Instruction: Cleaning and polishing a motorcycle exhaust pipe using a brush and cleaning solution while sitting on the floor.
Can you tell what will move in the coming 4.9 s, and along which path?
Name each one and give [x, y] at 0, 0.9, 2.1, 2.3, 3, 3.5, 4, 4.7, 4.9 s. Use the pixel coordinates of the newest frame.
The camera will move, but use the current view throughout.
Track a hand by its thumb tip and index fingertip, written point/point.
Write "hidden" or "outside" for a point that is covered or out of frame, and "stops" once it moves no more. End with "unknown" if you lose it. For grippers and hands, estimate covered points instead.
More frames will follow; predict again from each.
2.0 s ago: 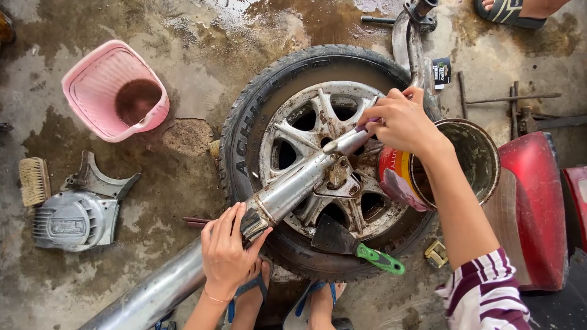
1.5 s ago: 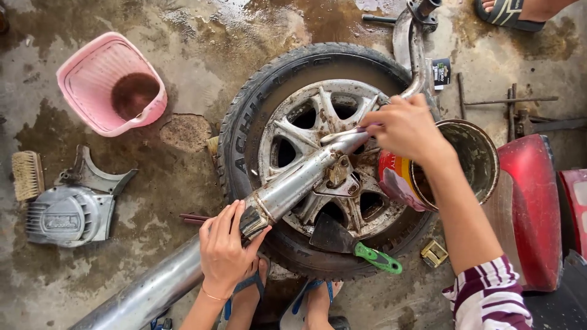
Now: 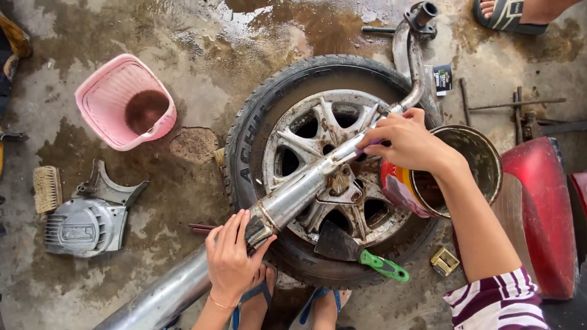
purple and white toothbrush: [358, 152] [355, 148] [355, 144] [339, 152] [462, 173] [367, 193] [334, 201] [301, 226] [330, 195]
right hand: [369, 151]/[364, 151] [364, 144]/[362, 146] [359, 144]/[357, 148] [348, 145]/[343, 154] [481, 183]/[485, 179] [393, 236]/[382, 200] [340, 225]/[335, 203] [314, 252]/[307, 224] [338, 222]/[336, 194]

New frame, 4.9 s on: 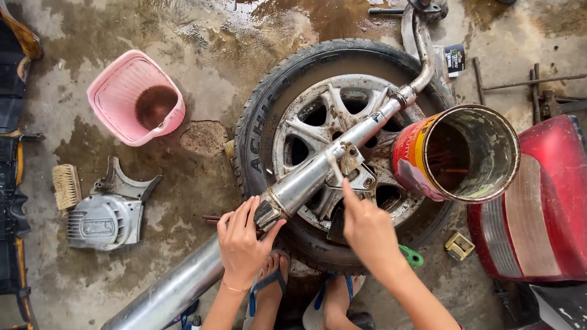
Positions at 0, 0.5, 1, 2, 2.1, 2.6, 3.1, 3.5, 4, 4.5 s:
chrome motorcycle exhaust pipe: [291, 191] [291, 190] [289, 190] [291, 187] [292, 188] [289, 187] [283, 186] [283, 180] stops
purple and white toothbrush: [341, 179] [335, 171] [320, 187] [337, 185] [338, 179] [335, 188] [334, 181] [321, 188] [312, 194] [314, 176]
left hand: [283, 219]/[256, 198] [284, 220]/[256, 198] [283, 220]/[256, 199] [283, 215]/[259, 194] [283, 215]/[259, 195] [281, 212]/[257, 196] [271, 208]/[244, 210] [269, 204]/[244, 210] [269, 201]/[242, 211] [266, 200]/[246, 210]
right hand: [350, 206]/[348, 178] [349, 203]/[344, 171] [341, 209]/[329, 174] [339, 211]/[335, 186] [338, 200]/[335, 175] [335, 212]/[333, 186] [337, 205]/[335, 181] [328, 211]/[324, 188] [319, 218]/[311, 197] [320, 199]/[314, 176]

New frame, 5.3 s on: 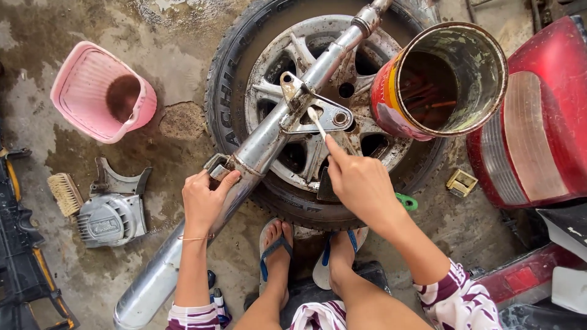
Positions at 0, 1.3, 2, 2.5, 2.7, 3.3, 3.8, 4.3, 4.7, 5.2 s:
purple and white toothbrush: [324, 134] [317, 118] [306, 116] [313, 122] [310, 103] [310, 106] [324, 113] [419, 90] [332, 122] [323, 103]
right hand: [332, 161]/[325, 138] [325, 138]/[317, 116] [315, 139]/[306, 119] [325, 144]/[314, 123] [324, 128]/[311, 103] [324, 132]/[311, 106] [349, 139]/[327, 109] [428, 100]/[425, 88] [359, 143]/[341, 121] [336, 123]/[316, 97]

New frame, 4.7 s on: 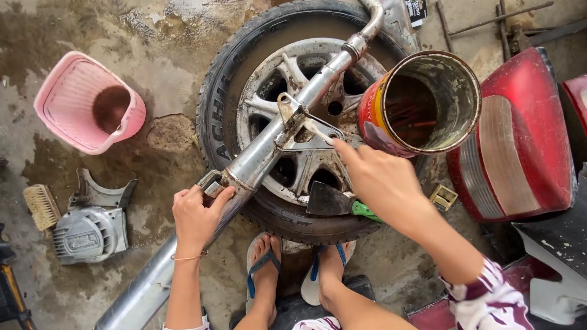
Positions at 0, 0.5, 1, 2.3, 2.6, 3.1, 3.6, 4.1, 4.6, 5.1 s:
purple and white toothbrush: [328, 140] [319, 122] [340, 127] [323, 88] [320, 91] [331, 81] [333, 79] [341, 75] [320, 99] [327, 130]
left hand: [238, 190]/[216, 203] [236, 189]/[218, 199] [237, 188]/[217, 202] [229, 187]/[217, 190] [229, 186]/[218, 190] [229, 187]/[218, 191] [230, 186]/[218, 190] [228, 187]/[214, 193] [234, 189]/[215, 201] [233, 185]/[216, 196]
right hand: [354, 161]/[337, 140] [331, 141]/[312, 116] [365, 139]/[347, 128] [335, 79]/[329, 79] [329, 84]/[324, 85] [342, 73]/[338, 74] [342, 71]/[338, 74] [355, 65]/[350, 67] [330, 95]/[328, 91] [343, 135]/[337, 131]

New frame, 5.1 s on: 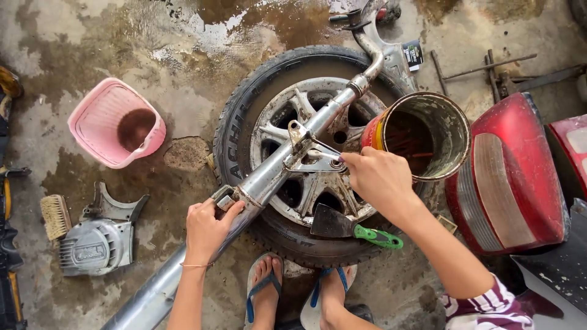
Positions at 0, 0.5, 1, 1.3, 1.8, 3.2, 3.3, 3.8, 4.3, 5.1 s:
chrome motorcycle exhaust pipe: [262, 182] [266, 183] [266, 186] [264, 185] [269, 185] [269, 187] stops
purple and white toothbrush: [336, 158] [345, 166] [345, 180] [349, 176] [440, 137] [348, 171] [340, 182] stops
left hand: [246, 204]/[229, 215] [250, 209]/[231, 206] [255, 214]/[216, 189] [256, 212]/[228, 188] [256, 212]/[231, 193] [257, 212]/[234, 195] [259, 214]/[236, 197] [268, 221]/[247, 206] [266, 219]/[245, 205] [264, 218]/[244, 204]
right hand: [350, 163]/[344, 159] [360, 175]/[353, 163] [358, 194]/[353, 180] [361, 187]/[358, 176] [452, 154]/[455, 144] [361, 180]/[359, 179] [352, 193]/[350, 191] [351, 200]/[349, 189] [346, 198]/[346, 190] [349, 196]/[347, 187]

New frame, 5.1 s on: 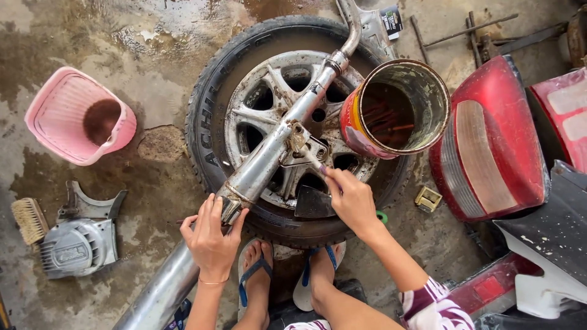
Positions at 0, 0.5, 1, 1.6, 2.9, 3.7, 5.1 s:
purple and white toothbrush: [320, 167] [320, 169] [320, 166] [327, 165] [329, 167] [334, 178] [313, 180]
right hand: [329, 180]/[327, 170] [326, 183]/[325, 174] [327, 179]/[327, 170] [341, 172]/[335, 168] [336, 178]/[338, 171] [336, 193]/[339, 188] [317, 194]/[317, 184]

